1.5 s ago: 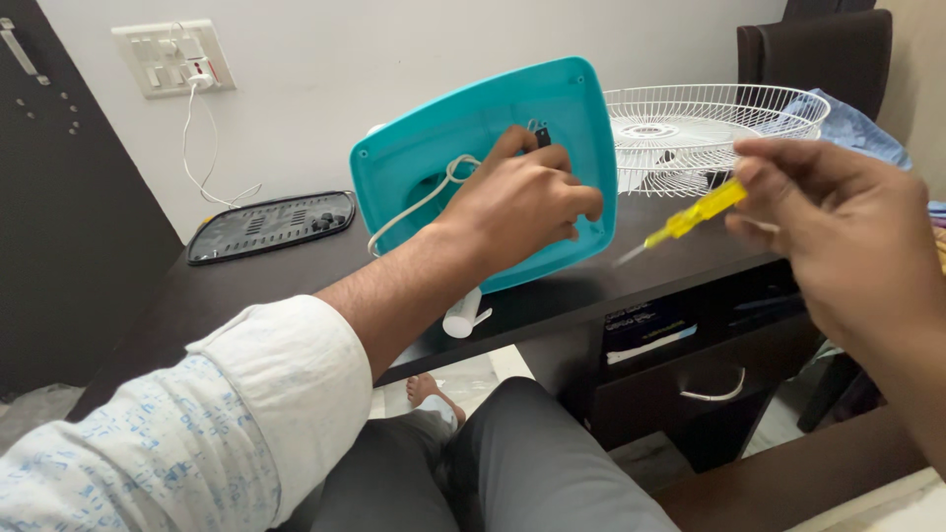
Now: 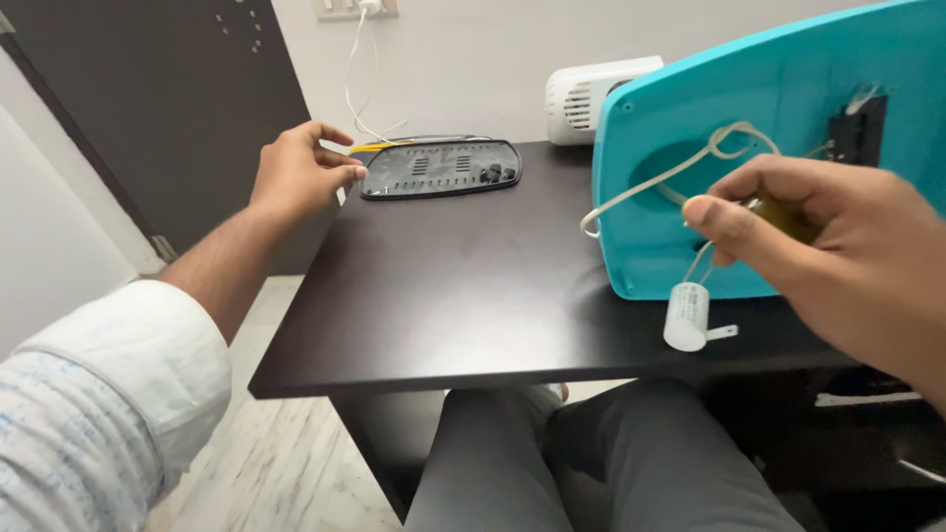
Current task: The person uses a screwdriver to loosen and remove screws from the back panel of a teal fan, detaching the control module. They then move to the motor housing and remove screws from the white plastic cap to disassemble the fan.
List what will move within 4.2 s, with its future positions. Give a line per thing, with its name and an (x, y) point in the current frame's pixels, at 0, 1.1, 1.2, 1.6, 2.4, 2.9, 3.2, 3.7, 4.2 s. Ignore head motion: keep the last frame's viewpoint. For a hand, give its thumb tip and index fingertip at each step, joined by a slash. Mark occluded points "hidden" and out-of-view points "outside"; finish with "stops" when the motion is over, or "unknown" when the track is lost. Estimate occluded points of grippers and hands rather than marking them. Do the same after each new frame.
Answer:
yellow screwdriver: (783, 220) outside (930, 198) (930, 180) (942, 186) outside (906, 246) outside (822, 273)
black switch module with white buttons: (859, 136) (843, 153) (843, 164) (863, 152) (880, 166) (910, 182) (837, 220) (931, 186) (744, 237)
white cylindrical capacitor with wires: (686, 316) (686, 316) (686, 316) (692, 328) hidden hidden hidden (655, 305) (603, 223)
left hand: (359, 172)/(348, 146) (703, 151)/(695, 133) (734, 192)/(723, 161) (716, 310)/(701, 227) (698, 294)/(708, 209) (712, 267)/(710, 154) (703, 255)/(679, 130) (732, 228)/(714, 149) (695, 270)/(658, 197)
right hand: (695, 211)/(701, 223) (829, 226)/(905, 175) (811, 224)/(882, 167) (819, 203)/(869, 162) (883, 194)/(888, 180) (894, 218)/(880, 223) (825, 252)/(813, 238) (886, 223)/(866, 204) (754, 275)/(746, 240)

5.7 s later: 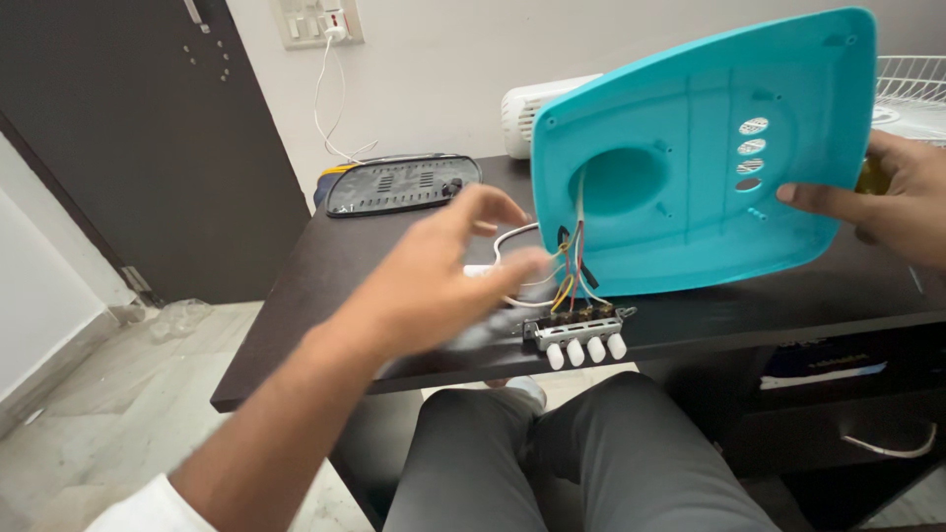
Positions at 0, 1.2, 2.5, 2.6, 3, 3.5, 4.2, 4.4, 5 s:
yellow screwdriver: (875, 180) (630, 265) (532, 229) (531, 220) (548, 236) (671, 67) (685, 100) (689, 108) (699, 133)
teal fan body with white motor: (695, 163) (455, 188) (438, 191) (426, 194) (419, 191) (417, 192) (430, 195) (422, 195) (428, 211)
white cylindrical capacitor with wires: (480, 273) (316, 236) (316, 236) (316, 236) (316, 236) (316, 236) (316, 236) (316, 236) hidden
left hand: (538, 280)/(513, 224) (334, 132)/(318, 152) (264, 115)/(337, 134) (255, 114)/(333, 134) (257, 115)/(342, 139) (240, 97)/(311, 131) (274, 40)/(338, 120) (292, 54)/(329, 120) (298, 48)/(320, 101)
right hand: (782, 194)/(802, 176) (571, 285)/(564, 227) (498, 274)/(511, 219) (504, 274)/(520, 213) (516, 269)/(508, 229) (615, 87)/(634, 79) (587, 120)/(578, 110) (606, 121)/(602, 109) (651, 159)/(669, 134)

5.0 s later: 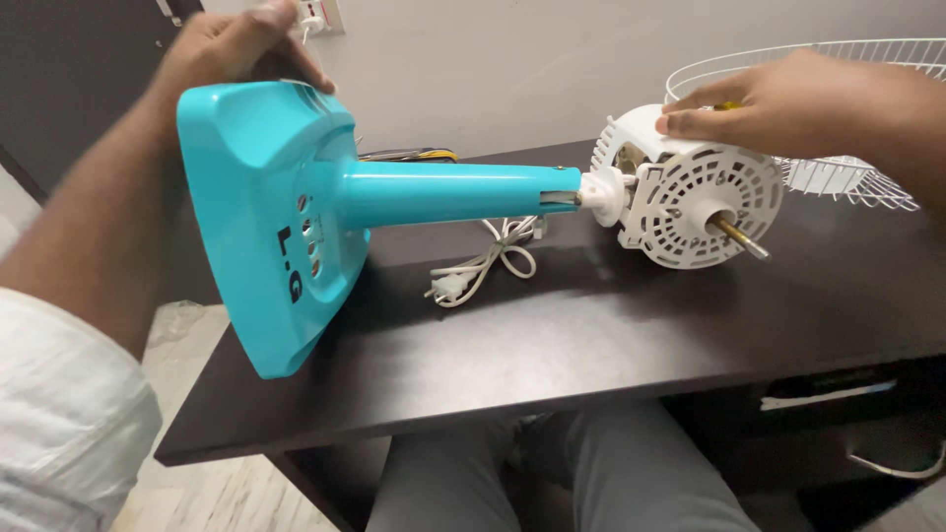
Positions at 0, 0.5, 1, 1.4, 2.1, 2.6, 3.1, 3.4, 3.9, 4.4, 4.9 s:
yellow screwdriver: (729, 105) (766, 98) (811, 180) (887, 104) (849, 57) (890, 62) (908, 98) (920, 61) (833, 87) (842, 85) (844, 97)
teal fan body with white motor: (429, 192) (536, 184) (417, 188) (385, 157) (393, 174) (405, 175) (412, 166) (411, 173) (403, 182) (405, 180) (402, 173)
small metal screw: hidden hidden hidden hidden (785, 120) (774, 127) (767, 114) (757, 124) stops
left hand: (279, 7)/(308, 70) (585, 136)/(547, 95) (552, 220)/(564, 174) (555, 206)/(573, 159) (701, 226)/outside (689, 225)/(697, 22) (698, 226)/(676, 32) (713, 225)/(681, 36) (716, 224)/(676, 35) (721, 227)/(677, 39) (710, 233)/(680, 39)
right hand: (674, 134)/(694, 107) (718, 116)/(733, 96) (750, 185)/(747, 141) (806, 106)/(771, 104) (780, 46)/(747, 59) (828, 39)/(785, 50) outside outside (942, 33)/outside (910, 41)/(935, 89) (940, 66)/outside

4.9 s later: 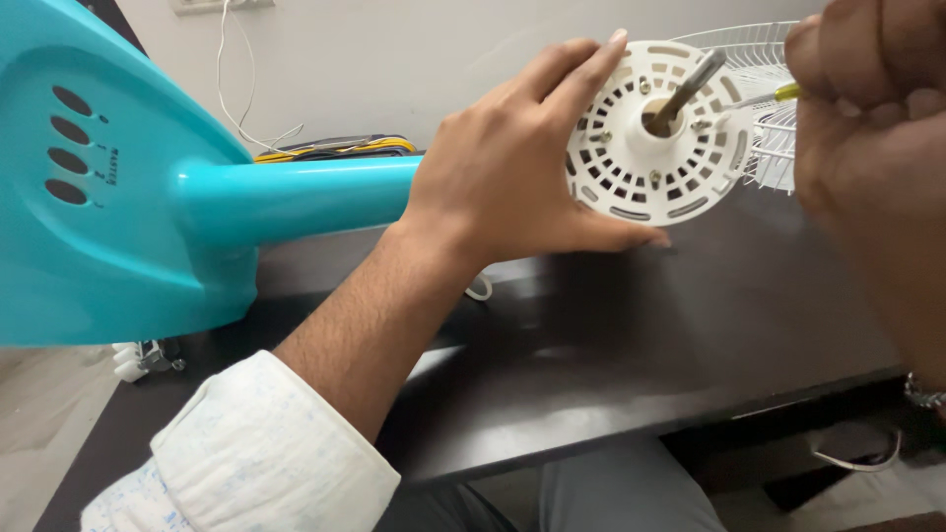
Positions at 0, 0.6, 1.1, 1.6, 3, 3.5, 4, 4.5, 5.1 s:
yellow screwdriver: (785, 92) (803, 120) (763, 161) (792, 174) (816, 162) (818, 140) (794, 104) (803, 79) (797, 91)
left hand: (656, 247)/(610, 32) (645, 257)/(615, 43) (626, 249)/(604, 42) (620, 248)/(596, 38) (613, 250)/(591, 47) (615, 254)/(591, 48) stops
right hand: (881, 57)/(933, 109) outside (891, 49)/(832, 130) (861, 117)/(803, 141) (755, 150)/(780, 131) (748, 135)/(785, 108) (731, 135)/(805, 37) (766, 104)/(832, 8) (758, 121)/(792, 58)

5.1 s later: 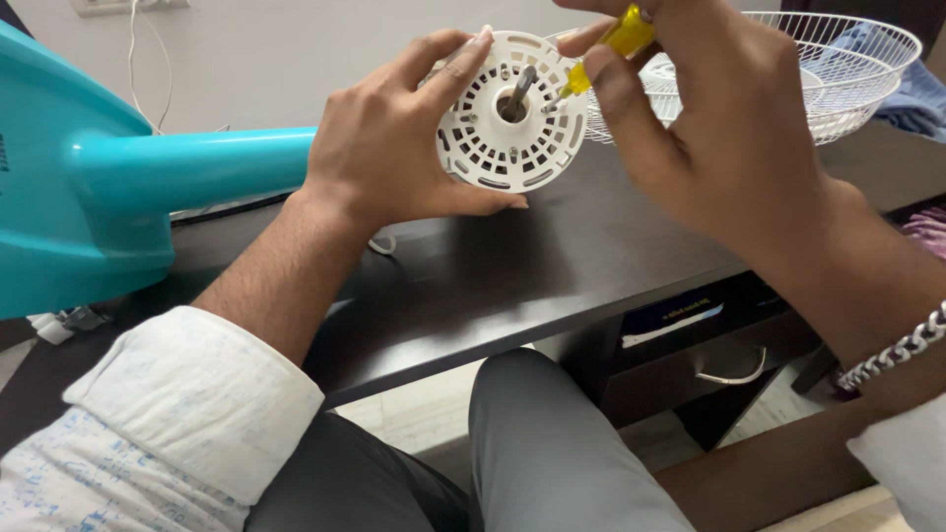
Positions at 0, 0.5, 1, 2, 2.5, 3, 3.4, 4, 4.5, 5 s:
yellow screwdriver: (606, 53) (615, 68) (624, 65) (587, 110) (586, 72) (606, 67) (608, 68) (603, 53) (597, 60) (591, 57)
right hand: (585, 78)/(597, 27) (631, 81)/(669, 15) (662, 55)/(664, 15) (561, 142)/(577, 77) (602, 67)/(598, 29) (637, 56)/(616, 14) (577, 82)/(616, 5) (582, 61)/outside (620, 55)/(625, 7) (605, 53)/outside

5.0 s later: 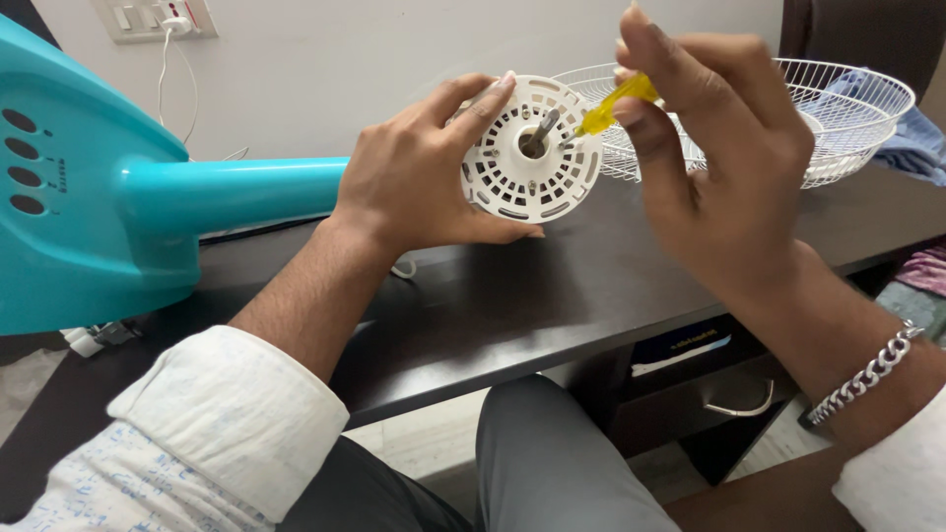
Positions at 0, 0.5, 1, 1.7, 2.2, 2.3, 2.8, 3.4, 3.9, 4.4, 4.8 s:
yellow screwdriver: (609, 109) (616, 116) (611, 123) (632, 104) (680, 122) (723, 102) (626, 138) (627, 127) (630, 127) (659, 120) (729, 128)
small metal screw: (566, 145) (566, 145) (566, 145) (566, 145) (566, 145) (566, 145) (566, 145) (565, 147) (569, 149) (586, 128) (665, 137)
right hand: (622, 106)/(631, 42) (593, 139)/(619, 65) (583, 143)/(613, 75) (596, 109)/(633, 38) (677, 105)/(692, 72) (669, 81)/(695, 56) (561, 166)/(561, 132) (568, 157)/(575, 137) (575, 163)/(577, 135) (592, 131)/(588, 117) (674, 142)/(672, 140)

